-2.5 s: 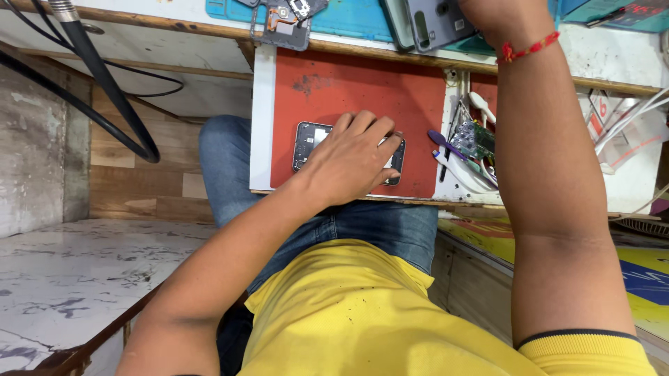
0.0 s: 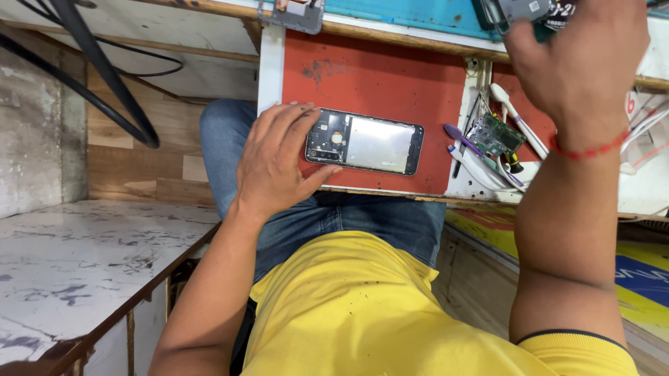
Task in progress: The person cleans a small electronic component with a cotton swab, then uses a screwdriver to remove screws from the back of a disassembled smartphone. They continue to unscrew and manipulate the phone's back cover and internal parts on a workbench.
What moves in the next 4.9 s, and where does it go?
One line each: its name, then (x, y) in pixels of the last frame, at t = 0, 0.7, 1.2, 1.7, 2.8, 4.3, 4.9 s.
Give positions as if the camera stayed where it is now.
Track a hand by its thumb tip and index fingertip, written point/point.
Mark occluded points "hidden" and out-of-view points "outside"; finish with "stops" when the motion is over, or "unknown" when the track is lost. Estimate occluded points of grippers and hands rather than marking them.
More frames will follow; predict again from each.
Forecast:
smartphone with back cover removed: (364, 143) (371, 142) (372, 138) (370, 134) (356, 140) (353, 132) (354, 137)
yellow and black screwdriver: (508, 158) (508, 158) (508, 158) (508, 158) (465, 116) hidden (354, 99)
small green circuit board: (493, 136) (493, 136) (522, 119) (597, 119) hidden hidden (619, 47)
left hand: (334, 168)/(315, 112) (349, 169)/(333, 109) (346, 168)/(333, 105) (345, 162)/(331, 103) (337, 167)/(311, 107) (332, 160)/(313, 115) (331, 163)/(311, 117)
right hand: (535, 36)/(548, 1) (502, 176)/(524, 164) (540, 133)/(551, 128) (650, 94)/(645, 109) (480, 110)/(491, 109) (374, 116)/(371, 103) (346, 114)/(350, 90)

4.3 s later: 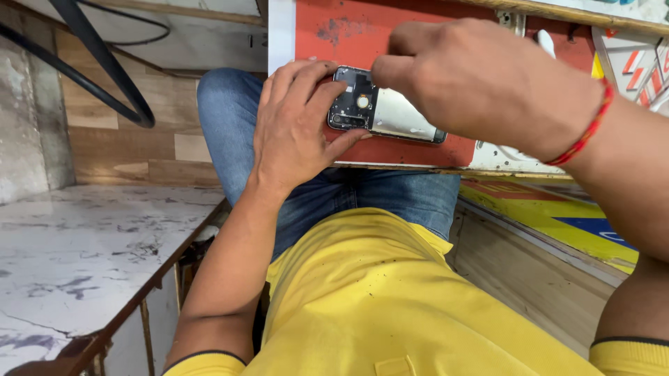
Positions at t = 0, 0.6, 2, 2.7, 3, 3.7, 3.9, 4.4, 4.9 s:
smartphone with back cover removed: (385, 107) (385, 113) (390, 114) (389, 112) (388, 112) (398, 108) stops
yellow and black screwdriver: hidden (402, 69) (408, 83) (382, 67) (379, 65) (372, 61) (370, 60) (368, 58) (379, 61)
left hand: (360, 138)/(342, 88) (359, 141)/(340, 91) (359, 145)/(342, 84) (360, 143)/(338, 110) (361, 142)/(339, 110) (361, 141)/(333, 120) stops
right hand: (416, 87)/(413, 72) (388, 85)/(394, 57) (408, 84)/(408, 67) (390, 67)/(395, 58) (388, 68)/(398, 58) (371, 63)/(371, 49) (372, 63)/(376, 40) (362, 71)/(358, 43) (372, 68)/(377, 48)

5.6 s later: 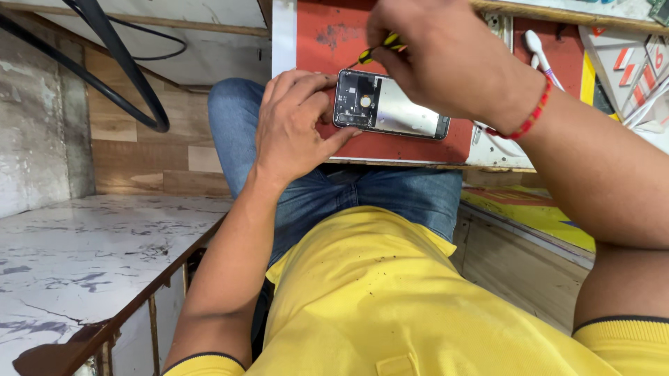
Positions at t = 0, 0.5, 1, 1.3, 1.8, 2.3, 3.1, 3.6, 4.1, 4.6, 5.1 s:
yellow and black screwdriver: (377, 49) (413, 97) (407, 100) (406, 100) (404, 101) hidden hidden (388, 84) (386, 87) (387, 81) (404, 76)
left hand: (353, 133)/(326, 118) (355, 133)/(328, 121) (354, 135)/(330, 119) (353, 134)/(331, 118) (352, 133)/(329, 117) (350, 133)/(331, 110) (348, 131)/(327, 112) (348, 123)/(329, 108) (349, 121)/(329, 106) (350, 121)/(328, 99) (350, 123)/(329, 99)
right hand: (379, 57)/(387, 44) (425, 92)/(434, 85) (416, 104)/(420, 92) (413, 104)/(420, 94) (412, 106)/(420, 96) (391, 104)/(407, 87) (389, 102)/(386, 86) (394, 92)/(392, 70) (391, 92)/(382, 73) (392, 87)/(396, 69) (410, 83)/(411, 67)

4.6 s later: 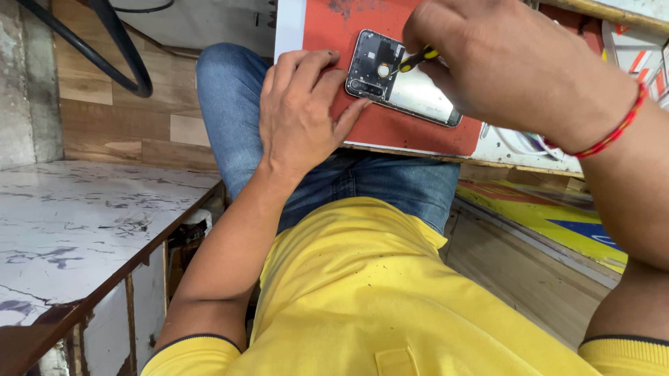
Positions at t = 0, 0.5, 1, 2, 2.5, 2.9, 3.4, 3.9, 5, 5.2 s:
yellow and black screwdriver: (417, 59) (435, 55) (427, 82) (415, 87) (410, 89) (410, 87) (410, 86) (410, 84) (402, 63) (398, 59)
right hand: (421, 66)/(429, 46) (441, 63)/(445, 44) (434, 87)/(446, 70) (429, 103)/(425, 90) (420, 98)/(420, 78) (416, 99)/(418, 72) (423, 101)/(411, 81) (415, 90)/(416, 65) (411, 64)/(422, 46) (395, 66)/(415, 34)

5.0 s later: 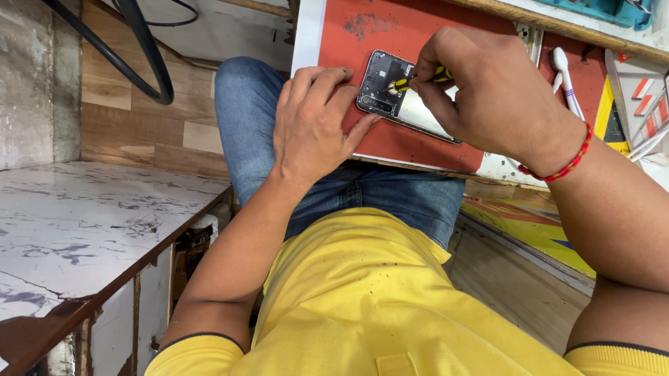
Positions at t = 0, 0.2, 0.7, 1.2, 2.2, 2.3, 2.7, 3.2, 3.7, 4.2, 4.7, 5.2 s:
yellow and black screwdriver: (411, 81) (408, 78) (401, 79) (394, 80) (401, 71) (398, 74) (402, 65) (394, 72) (396, 65) (398, 56) (379, 78) (379, 72)
right hand: (420, 83)/(431, 67) (404, 84)/(425, 55) (403, 88)/(438, 74) (416, 88)/(411, 74) (392, 83)/(397, 60) (391, 77)/(403, 48) (404, 66)/(416, 46) (389, 81)/(403, 57) (399, 83)/(401, 74) (380, 84)/(379, 56) (383, 77)/(384, 46) (394, 75)/(395, 56)

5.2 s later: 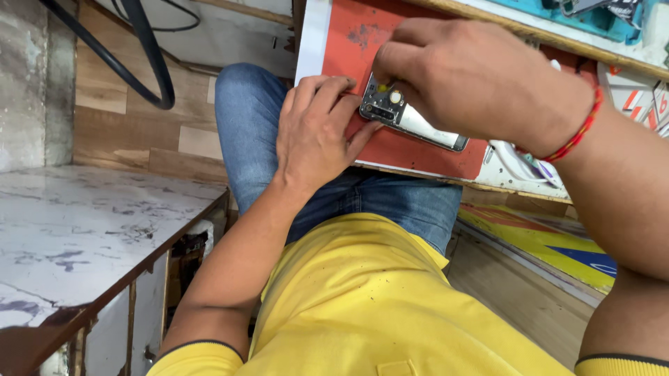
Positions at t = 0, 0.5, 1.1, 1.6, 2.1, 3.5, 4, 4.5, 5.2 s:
smartphone with back cover removed: (414, 112) (412, 113) (410, 112) (408, 118) (369, 117) (416, 111) (426, 108) (424, 107) (408, 91)
yellow and black screwdriver: (385, 85) (399, 96) (395, 100) (383, 96) hidden (407, 85) (519, 93) stops
left hand: (374, 128)/(358, 103) (375, 130)/(358, 102) (373, 131)/(357, 101) (374, 131)/(357, 105) (375, 130)/(358, 103) (377, 130)/(359, 106) (380, 129)/(362, 105) (378, 128)/(362, 103) (341, 46)/(386, 28)
right hand: (399, 88)/(401, 69) (403, 102)/(413, 85) (391, 109)/(404, 83) (390, 114)/(408, 96) (383, 123)/(385, 97) (422, 95)/(435, 74) (500, 117)/(522, 98) (440, 144)/(451, 95) (437, 130)/(440, 111)

